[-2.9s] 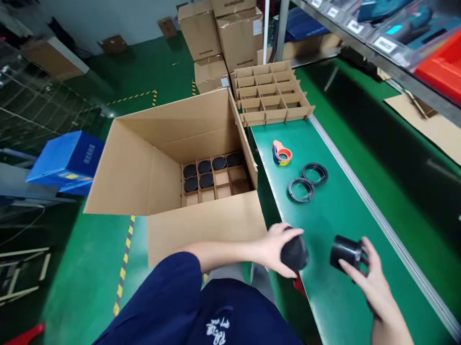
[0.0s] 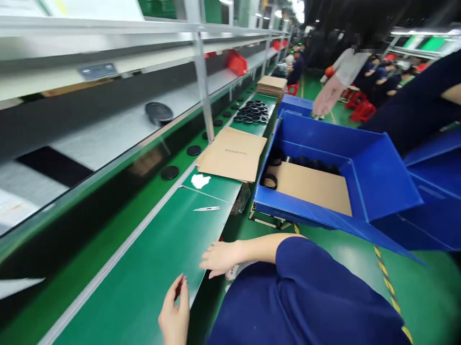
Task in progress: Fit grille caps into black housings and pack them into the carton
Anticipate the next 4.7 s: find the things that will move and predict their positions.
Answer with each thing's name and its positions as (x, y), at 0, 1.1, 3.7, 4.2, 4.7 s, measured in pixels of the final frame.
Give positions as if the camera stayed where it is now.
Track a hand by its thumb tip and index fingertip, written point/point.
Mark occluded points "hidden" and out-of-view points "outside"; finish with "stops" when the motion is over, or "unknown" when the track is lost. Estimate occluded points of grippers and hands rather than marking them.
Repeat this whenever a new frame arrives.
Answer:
large blue plastic box with flaps: (328, 182) (327, 170) (312, 176) stops
pair of black ring housings: hidden (303, 146) (303, 146) (307, 137) (314, 121)
left hand: (186, 285)/(183, 280) (270, 189)/(270, 184) unknown
right hand: (208, 281)/(205, 270) (281, 168)/(278, 170) (286, 160)/(283, 161) unknown

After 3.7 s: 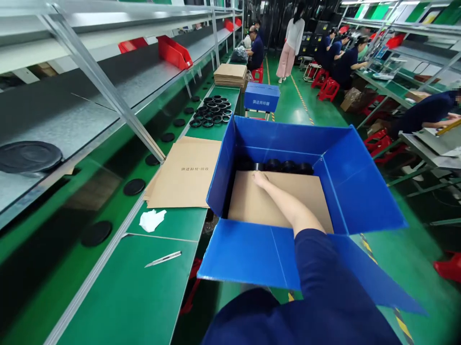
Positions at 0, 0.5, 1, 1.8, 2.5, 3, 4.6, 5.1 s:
large blue plastic box with flaps: (288, 196) (288, 196) (288, 196) (288, 196) (288, 196) (288, 196) (281, 189) (253, 222)
pair of black ring housings: (265, 166) (260, 167) (248, 171) outside outside (143, 303) hidden (115, 334)
pair of black ring housings: (290, 168) (290, 168) (290, 168) (290, 168) (290, 168) (290, 168) (285, 162) (224, 265)

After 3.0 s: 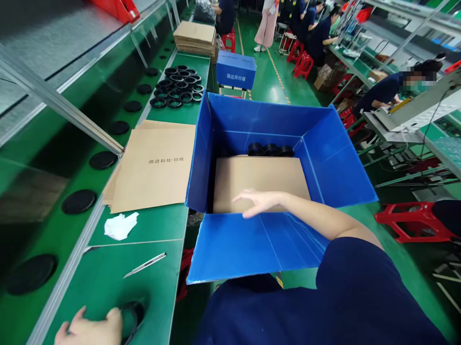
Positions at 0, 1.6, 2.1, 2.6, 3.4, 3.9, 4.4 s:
large blue plastic box with flaps: (267, 182) (266, 176) (242, 218) (185, 306) (185, 306) (260, 184) (266, 181)
pair of black ring housings: (126, 321) hidden outside outside outside hidden hidden
pair of black ring housings: (263, 149) (267, 147) (218, 256) outside hidden hidden hidden
pair of black ring housings: (287, 151) (287, 151) (287, 151) (287, 151) (287, 151) (284, 152) (267, 149)
left hand: (127, 299)/(110, 276) (239, 208)/(235, 217) (240, 245)/(238, 243) outside unknown
right hand: (243, 218)/(232, 203) (268, 146)/(272, 147) unknown

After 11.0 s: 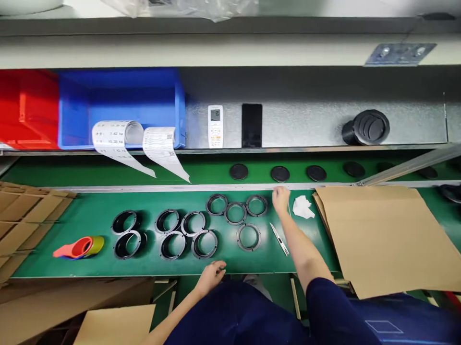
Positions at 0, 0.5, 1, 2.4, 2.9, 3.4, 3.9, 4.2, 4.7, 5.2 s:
round black grille cap: (279, 173) (248, 192) (191, 225) (200, 278) (195, 283) (198, 285) (197, 292) (198, 293) (196, 291) (202, 287)
left hand: (224, 271)/(226, 269) (189, 274)/(191, 273) (178, 210)/(208, 208) (180, 249)/(215, 251) (178, 252)/(209, 258) (184, 253)/(214, 260) (185, 257)/(213, 265) (186, 258)/(212, 264) (183, 258)/(211, 264) (188, 256)/(214, 268)

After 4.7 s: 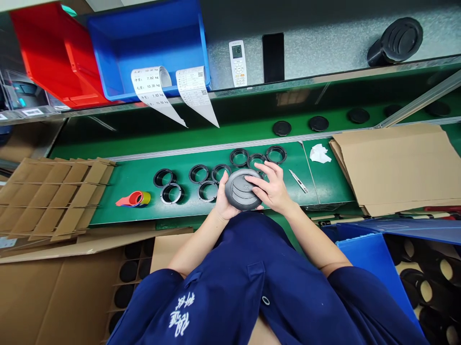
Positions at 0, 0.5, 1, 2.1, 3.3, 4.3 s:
round black grille cap: (243, 190) (247, 190) (250, 193) (246, 189) (238, 191) (274, 152)
left hand: (227, 173)/(251, 175) (230, 174)/(253, 179) (233, 177)/(259, 183) (230, 174)/(247, 175) (231, 176)/(243, 175) (221, 181)/(225, 180)
right hand: (253, 189)/(246, 179) (256, 184)/(247, 183) (258, 184)/(249, 187) (246, 201)/(243, 180) (236, 212)/(231, 178) (269, 149)/(276, 139)

